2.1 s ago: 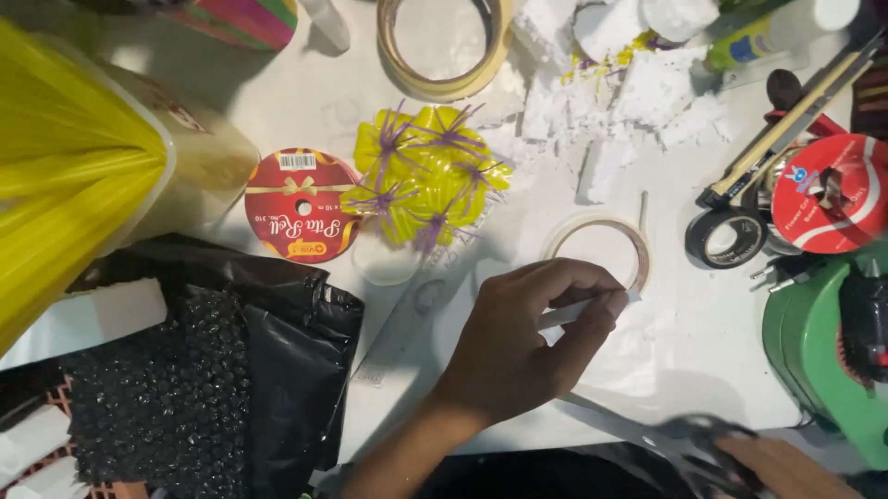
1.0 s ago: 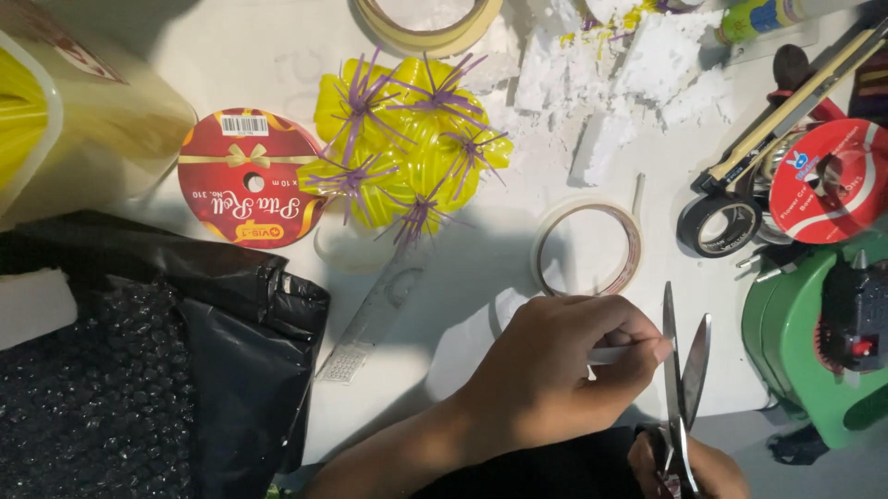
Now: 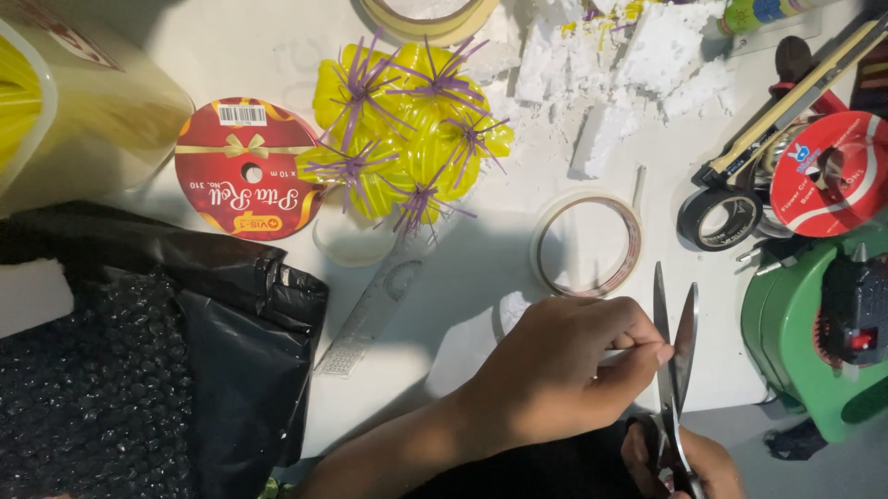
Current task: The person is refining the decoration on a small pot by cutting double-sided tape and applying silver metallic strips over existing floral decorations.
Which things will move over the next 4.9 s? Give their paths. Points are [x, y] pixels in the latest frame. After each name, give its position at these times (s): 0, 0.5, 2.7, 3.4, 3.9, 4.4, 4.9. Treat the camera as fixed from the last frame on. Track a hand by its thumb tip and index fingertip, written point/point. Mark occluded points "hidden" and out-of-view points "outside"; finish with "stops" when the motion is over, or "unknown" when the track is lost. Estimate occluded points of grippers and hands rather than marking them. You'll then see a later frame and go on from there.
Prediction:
black-handled scissors: [670, 413] [719, 396] [677, 366] stops
white double-sided tape strip: [613, 356] [595, 335] hidden outside [547, 373] [715, 335] [628, 352]
silver metallic ribbon strip: [352, 238] [352, 238] [367, 283] [577, 433] [415, 459] [550, 447] [537, 417]
left hand: [660, 353]/[648, 359] [642, 332]/[651, 340] [309, 259]/[304, 267] [485, 419]/[502, 424] [336, 483]/[340, 487] [488, 478]/[481, 477] [468, 434]/[475, 443]
right hand: [671, 487]/[642, 469] [678, 435]/[677, 398] unknown

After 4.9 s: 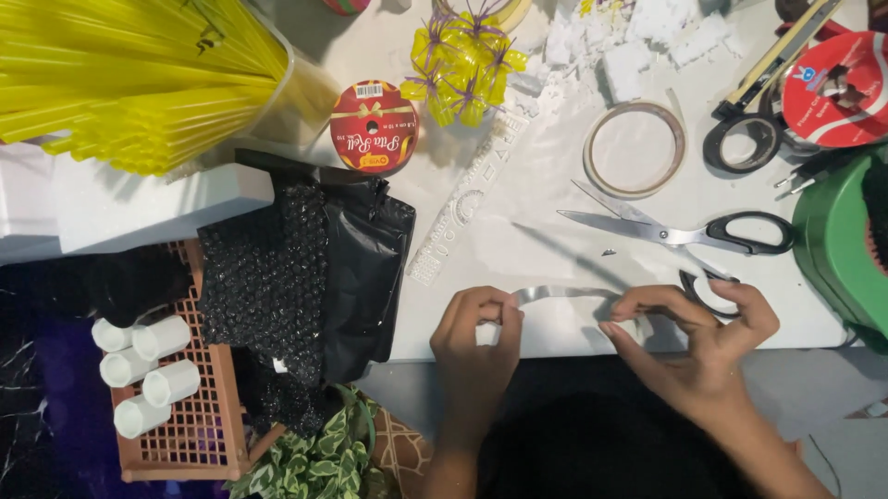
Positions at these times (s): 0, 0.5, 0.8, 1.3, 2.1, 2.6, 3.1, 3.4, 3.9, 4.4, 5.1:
white double-sided tape strip: [638, 238] [612, 277] [635, 254] [692, 243] [734, 241] [578, 303] [561, 287] [562, 284] [564, 281] [566, 280] [561, 292]
silver metallic ribbon strip: [562, 291] [558, 290] [526, 302] [555, 330] [561, 284] [571, 289] [570, 277] stops
left hand: [506, 302]/[510, 305] [491, 291]/[498, 300] [507, 290]/[483, 283] [567, 331]/[564, 324] [589, 293]/[572, 283] [611, 304]/[559, 271] [625, 296]/[540, 258] [618, 296]/[540, 263] [621, 295]/[542, 261] [617, 298]/[541, 256] [625, 296]/[537, 249]
right hand: [620, 314]/[654, 297] [650, 320]/[704, 327] [648, 308]/[701, 290] [686, 288]/[742, 294] [747, 302]/[761, 278] [677, 329]/[670, 327] [649, 324]/[633, 336] [660, 322]/[644, 331] [657, 326]/[643, 331] [659, 326]/[645, 330] [643, 318]/[631, 328]

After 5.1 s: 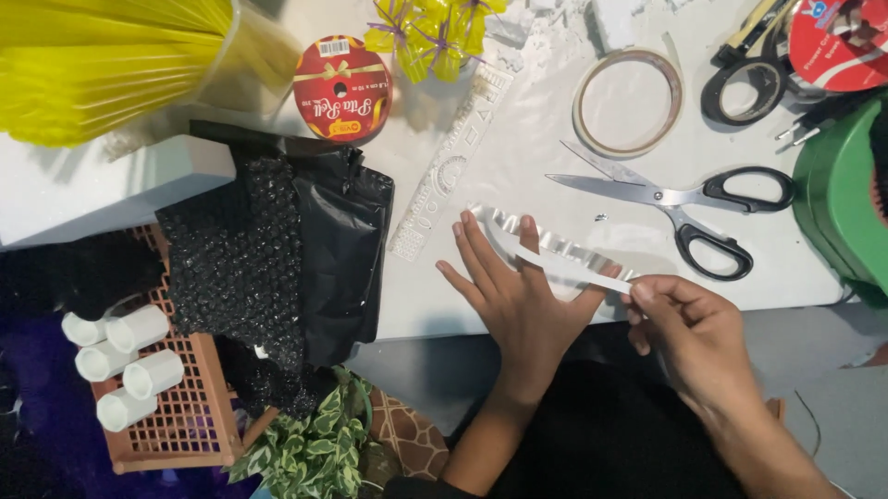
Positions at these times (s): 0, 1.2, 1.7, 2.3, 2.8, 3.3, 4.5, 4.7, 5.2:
white double-sided tape strip: [551, 263] [626, 217] [735, 209] [723, 190] [688, 174] [598, 189] [587, 201] stops
silver metallic ribbon strip: [558, 244] [548, 239] [552, 235] [554, 238] [558, 227] [559, 222] stops
left hand: [619, 264]/[524, 219] [601, 255]/[520, 213] [601, 254]/[526, 212] [608, 261]/[525, 208] [606, 262]/[541, 198] [599, 277]/[547, 187] stops
right hand: [638, 286]/[624, 297] [679, 278]/[678, 273] [785, 284]/[817, 268] [732, 297]/[731, 284] [683, 279]/[686, 266] [630, 284]/[611, 272] [613, 281]/[606, 280] stops

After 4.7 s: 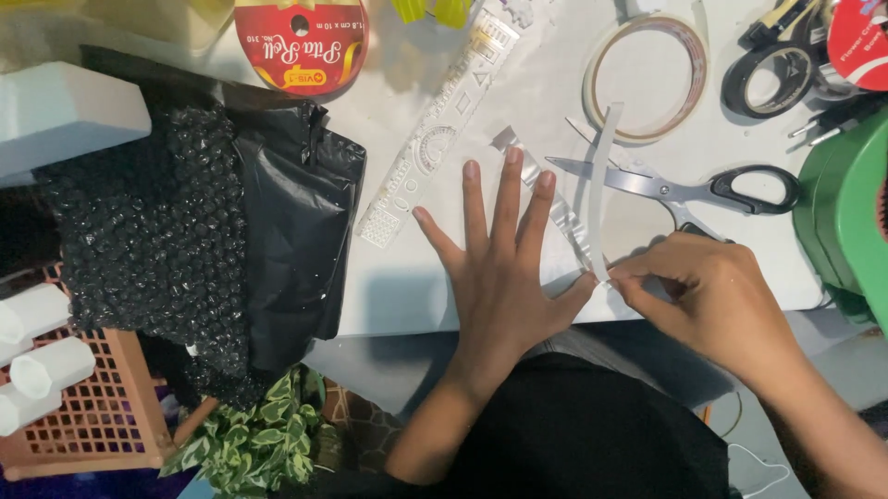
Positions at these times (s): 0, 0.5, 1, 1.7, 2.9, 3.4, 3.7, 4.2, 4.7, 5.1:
white double-sided tape strip: [597, 191] [593, 191] [603, 192] [595, 190] [584, 188] [579, 186] [576, 184] [576, 184] [580, 192] [565, 204]
left hand: [598, 271]/[550, 171] [595, 271]/[550, 171] [603, 268]/[550, 170] [597, 268]/[548, 171] [586, 265]/[541, 163] [607, 273]/[540, 163] [607, 267]/[541, 161] [606, 264]/[543, 161] [607, 280]/[543, 162] [615, 278]/[537, 170]
right hand: [620, 281]/[608, 278] [618, 283]/[608, 276] [620, 281]/[612, 276] [625, 281]/[615, 274] [611, 281]/[613, 266] [611, 283]/[615, 265] [611, 283]/[617, 267] [593, 260]/[596, 249] [605, 257]/[596, 246] [592, 255]/[592, 242]

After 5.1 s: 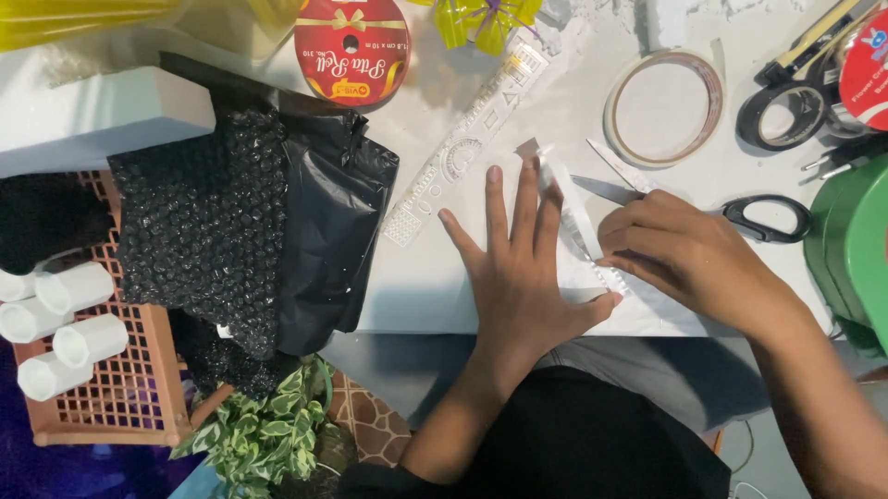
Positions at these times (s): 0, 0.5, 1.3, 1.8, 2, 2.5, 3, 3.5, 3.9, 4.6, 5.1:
white double-sided tape strip: [580, 218] [585, 218] [585, 227] [567, 224] [563, 225] [565, 220] [573, 215] [563, 238] [567, 229] [597, 244] [592, 246]
silver metallic ribbon strip: [570, 225] [572, 222] [564, 220] [558, 231] [556, 232] [556, 231] [557, 228] [556, 213] [555, 214] [562, 228] [558, 227]
left hand: [624, 291]/[556, 185] [627, 291]/[557, 181] [606, 304]/[542, 176] [581, 306]/[550, 168] [583, 309]/[552, 165] [579, 315]/[545, 182] [580, 317]/[548, 163] [580, 316]/[548, 161] [582, 316]/[548, 161] [582, 314]/[550, 161] [600, 312]/[546, 162]
right hand: [604, 268]/[604, 255] [603, 266]/[604, 254] [600, 275]/[593, 265] [571, 270]/[575, 262] [568, 266]/[573, 259] [571, 247]/[566, 231] [567, 241]/[584, 239] [564, 229]/[557, 218] [567, 231]/[558, 220] [589, 267]/[580, 248] [584, 259]/[588, 245]

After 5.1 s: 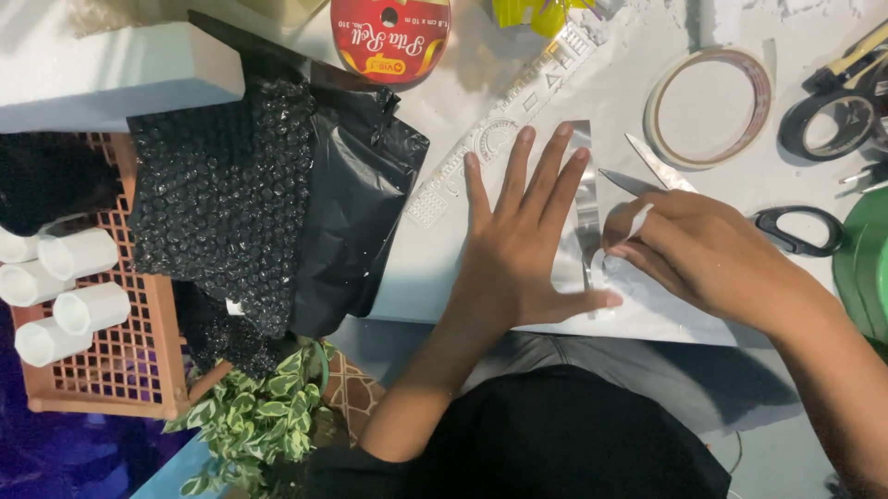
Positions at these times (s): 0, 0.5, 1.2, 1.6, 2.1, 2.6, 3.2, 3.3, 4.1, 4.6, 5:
white double-sided tape strip: [622, 241] [615, 236] [613, 232] [611, 236] [611, 226] [605, 235] [605, 234] [604, 234] [600, 230] [598, 225] [598, 220]
silver metallic ribbon strip: [588, 219] [588, 222] [591, 216] [594, 210] [590, 237] [589, 235] [590, 230] [589, 230] [589, 224] [589, 216] [590, 213]
left hand: [624, 310]/[582, 151] [613, 292]/[588, 149] [608, 282]/[581, 262] [606, 293]/[596, 238] [609, 291]/[594, 209] [603, 297]/[592, 212] [605, 295]/[589, 202] [605, 295]/[586, 201] [609, 299]/[574, 212] [622, 302]/[579, 193] [619, 303]/[577, 191]
right hand: [613, 254]/[617, 240] [612, 248]/[608, 237] [612, 244]/[609, 229] [616, 246]/[604, 234] [611, 248]/[607, 229] [610, 274]/[622, 238] [601, 269]/[629, 231] [602, 266]/[631, 233] [602, 247]/[628, 231] [599, 237]/[626, 224] [598, 230]/[628, 221]

